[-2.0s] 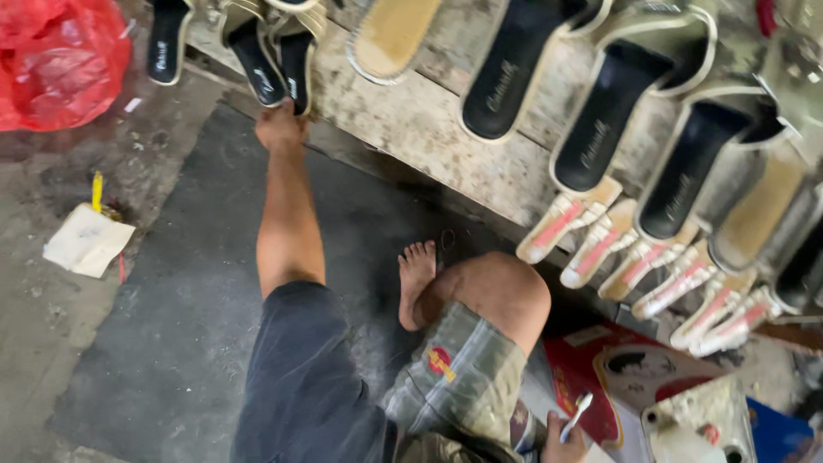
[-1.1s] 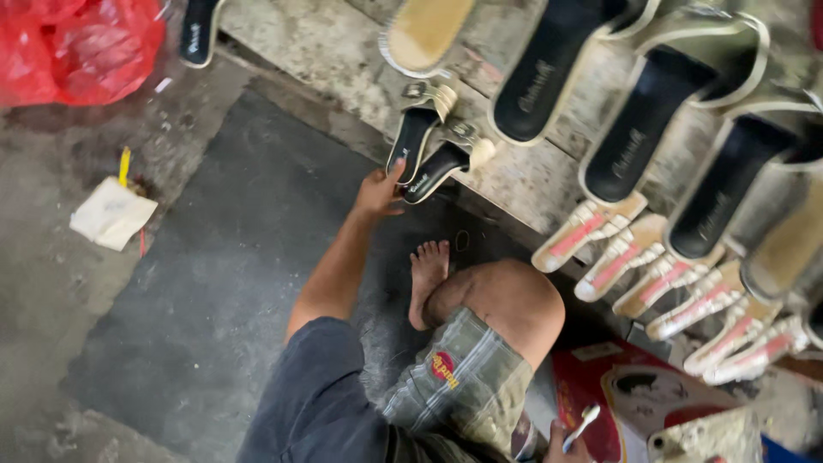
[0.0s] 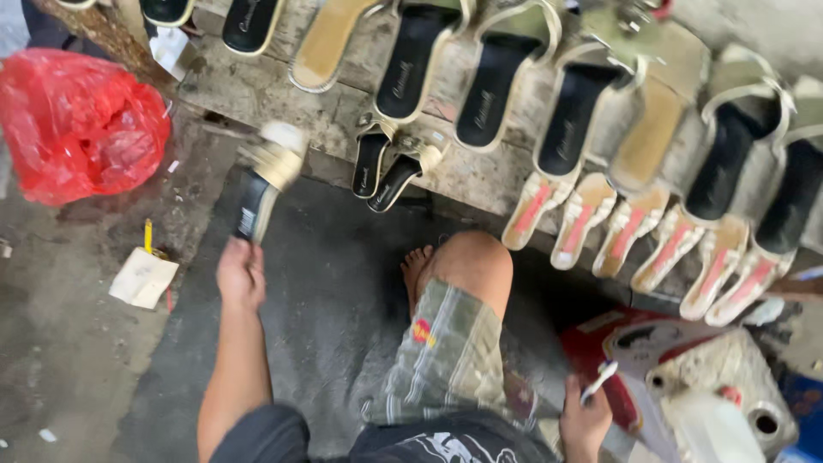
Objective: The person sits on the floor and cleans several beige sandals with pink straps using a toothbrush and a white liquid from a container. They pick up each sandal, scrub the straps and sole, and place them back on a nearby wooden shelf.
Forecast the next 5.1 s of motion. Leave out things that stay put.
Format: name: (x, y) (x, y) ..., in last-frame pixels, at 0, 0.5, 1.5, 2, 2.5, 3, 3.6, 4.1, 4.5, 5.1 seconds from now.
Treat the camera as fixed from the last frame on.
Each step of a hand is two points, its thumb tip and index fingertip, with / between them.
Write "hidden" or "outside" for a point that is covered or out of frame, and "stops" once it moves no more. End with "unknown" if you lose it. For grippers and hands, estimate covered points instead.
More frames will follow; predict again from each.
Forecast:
blue and white toothbrush: (593, 387) (642, 421) outside outside outside outside outside outside outside outside
beige sandal with pink strip: (266, 184) (660, 443) outside outside outside outside outside outside outside outside
left hand: (242, 231)/(239, 220) (572, 419)/(581, 403) outside/(657, 444) outside outside outside outside outside outside outside
right hand: (572, 368)/(577, 369) outside/(673, 446) outside outside outside outside outside outside outside outside

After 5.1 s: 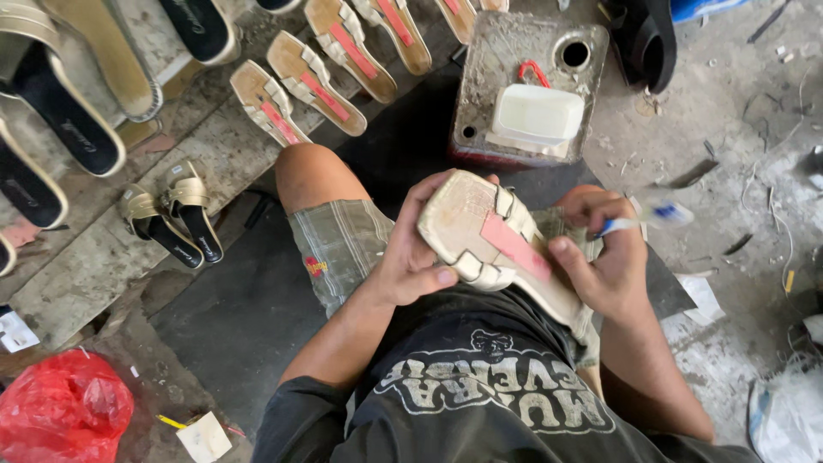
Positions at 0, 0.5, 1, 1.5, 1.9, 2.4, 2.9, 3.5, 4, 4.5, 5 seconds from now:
blue and white toothbrush: (630, 223) (645, 242) (653, 250) (645, 250) (641, 257) (631, 244) (576, 147) (597, 163) (519, 233) (525, 242) (533, 245)
beige sandal with pink strip: (502, 244) (503, 240) (502, 237) (507, 231) (507, 233) (505, 229) (464, 207) (450, 207) (483, 236) (483, 238) (492, 247)
left hand: (457, 277)/(453, 177) (409, 209)/(438, 200) (409, 218)/(426, 208) (413, 214)/(431, 209) (419, 209)/(426, 208) (430, 201)/(431, 174) (429, 219)/(439, 173) (437, 238)/(412, 167) (477, 290)/(465, 217) (481, 290)/(472, 211) (480, 290)/(472, 205)
right hand: (568, 249)/(593, 243) (562, 262)/(599, 265) (565, 260)/(603, 267) (562, 262)/(600, 269) (562, 260)/(599, 271) (550, 262)/(584, 269) (584, 168)/(589, 162) (614, 168)/(610, 161) (525, 241)/(520, 232) (535, 246)/(536, 239) (534, 243)/(541, 237)

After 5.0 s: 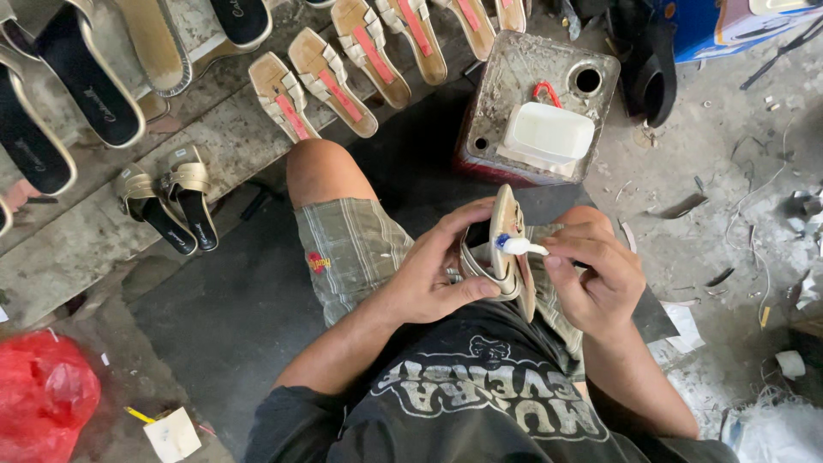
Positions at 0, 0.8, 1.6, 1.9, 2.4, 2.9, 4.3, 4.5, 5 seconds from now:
blue and white toothbrush: (547, 252) (553, 251) (524, 200) (510, 278) (572, 130) (543, 235) (537, 264) stops
beige sandal with pink strip: (508, 251) (512, 266) (474, 266) (446, 250) (463, 258) (487, 268) (496, 276) stops
left hand: (494, 292)/(491, 209) (485, 284)/(491, 196) (430, 202)/(473, 187) (396, 193)/(447, 190) (429, 214)/(456, 197) (467, 252)/(463, 189) (467, 254)/(459, 190) stops
right hand: (548, 251)/(555, 245) (557, 247)/(561, 241) (530, 215)/(529, 203) (522, 277)/(521, 266) (573, 136)/(568, 131) (541, 242)/(540, 232) (542, 262)/(545, 254) stops

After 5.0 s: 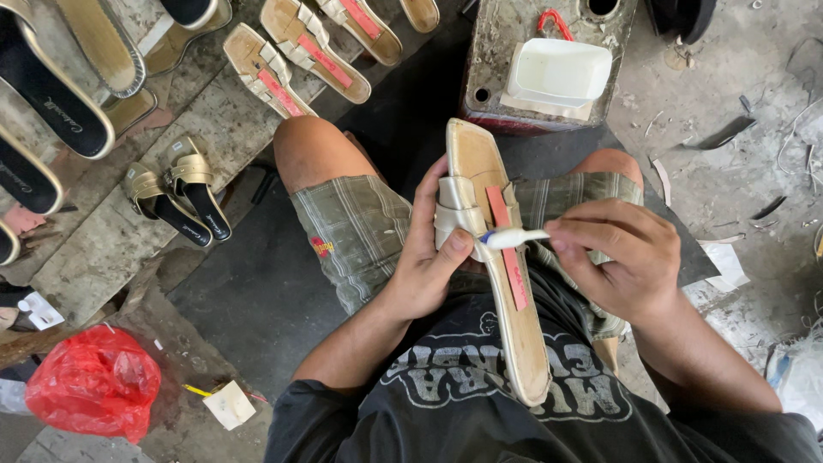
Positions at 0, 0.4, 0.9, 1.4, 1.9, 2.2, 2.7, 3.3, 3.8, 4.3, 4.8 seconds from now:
blue and white toothbrush: (545, 234) (543, 246) (546, 247) (564, 276) (597, 63) (611, 110) (517, 181) (509, 225) (515, 228) (534, 302) (631, 146)
beige sandal with pink strip: (495, 252) (488, 253) (484, 244) (476, 233) (445, 195) (433, 172) (461, 175) (449, 169) (455, 164) (459, 154) (498, 147)
left hand: (463, 235)/(447, 160) (450, 231)/(432, 158) (448, 224)/(424, 157) (429, 216)/(412, 154) (405, 160)/(469, 160) (387, 154)/(445, 144) (409, 151)/(474, 145) (396, 162)/(408, 114) (401, 160)/(411, 113) (417, 152)/(423, 126) (496, 191)/(457, 132)
right hand: (553, 232)/(558, 226) (550, 247)/(553, 239) (557, 246)/(557, 238) (569, 278)/(568, 270) (579, 68)/(580, 63) (617, 113)/(622, 105) (526, 189)/(527, 176) (513, 228)/(515, 222) (519, 227)/(524, 221) (504, 262)/(531, 243) (627, 162)/(625, 136)

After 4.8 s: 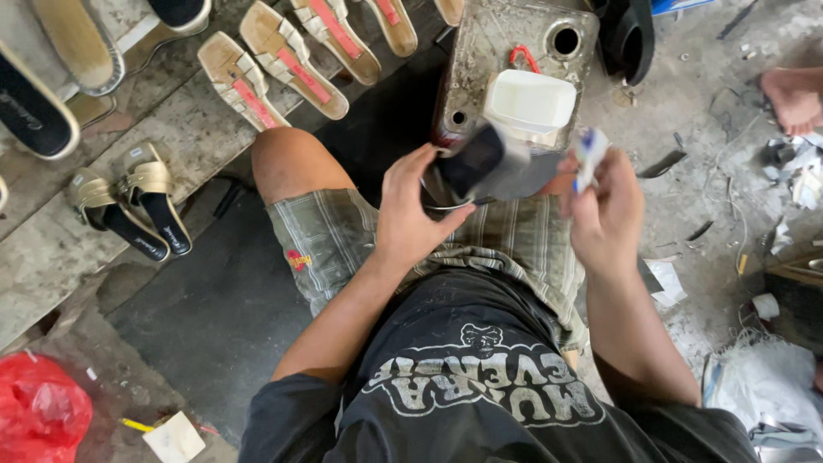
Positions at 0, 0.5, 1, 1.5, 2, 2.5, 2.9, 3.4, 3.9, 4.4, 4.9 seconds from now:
blue and white toothbrush: (585, 170) (558, 102) (514, 238) (484, 262) (490, 272) (520, 221) (533, 206) (536, 201) (523, 237) (519, 245) (510, 258)
beige sandal with pink strip: (469, 167) (432, 194) (436, 205) (441, 206) (445, 202) (481, 209) (496, 233) (497, 240) (479, 227) (469, 224) (461, 207)
left hand: (467, 209)/(431, 152) (460, 228)/(415, 171) (453, 218)/(418, 214) (453, 214)/(424, 208) (459, 220)/(427, 191) (483, 270)/(460, 188) (491, 302)/(480, 206) (489, 314)/(482, 204) (471, 300)/(459, 185) (452, 283)/(443, 181) (433, 252)/(431, 167)
right hand: (582, 183)/(580, 161) (563, 105)/(558, 102) (520, 240)/(511, 227) (492, 264)/(485, 255) (494, 279)/(492, 268) (528, 231)/(526, 223) (540, 213)/(543, 200) (545, 206)/(547, 198) (525, 238)/(527, 232) (520, 247)/(524, 239) (520, 250)/(521, 248)

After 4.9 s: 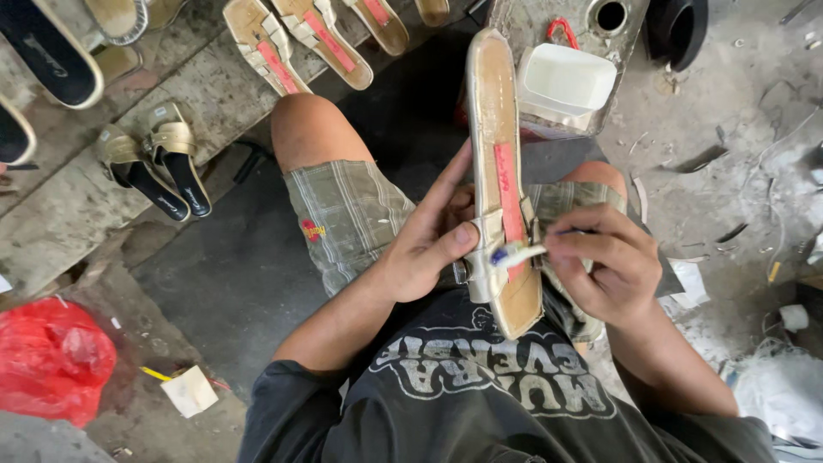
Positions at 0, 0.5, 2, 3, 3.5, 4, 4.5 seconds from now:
blue and white toothbrush: (545, 248) (550, 267) (595, 94) (474, 169) (542, 177) (545, 173) (562, 177)
beige sandal with pink strip: (502, 190) (497, 194) (494, 194) (236, 122) (248, 115) (256, 108) (256, 108)
beige sandal with black insole: (177, 159) (177, 159) (177, 159) (177, 159) (177, 159) (177, 159) (166, 182)
left hand: (470, 234)/(472, 147) (463, 217)/(461, 148) (544, 273)/(495, 188) (281, 136)/(195, 132) (269, 101)/(216, 114) (238, 156)/(187, 166) (207, 206)/(196, 205)
right hand: (556, 241)/(559, 238) (562, 262)/(557, 257) (568, 157)/(551, 138) (464, 174)/(459, 178) (533, 173)/(522, 179) (532, 169)/(519, 180) (770, 321)/(754, 382)

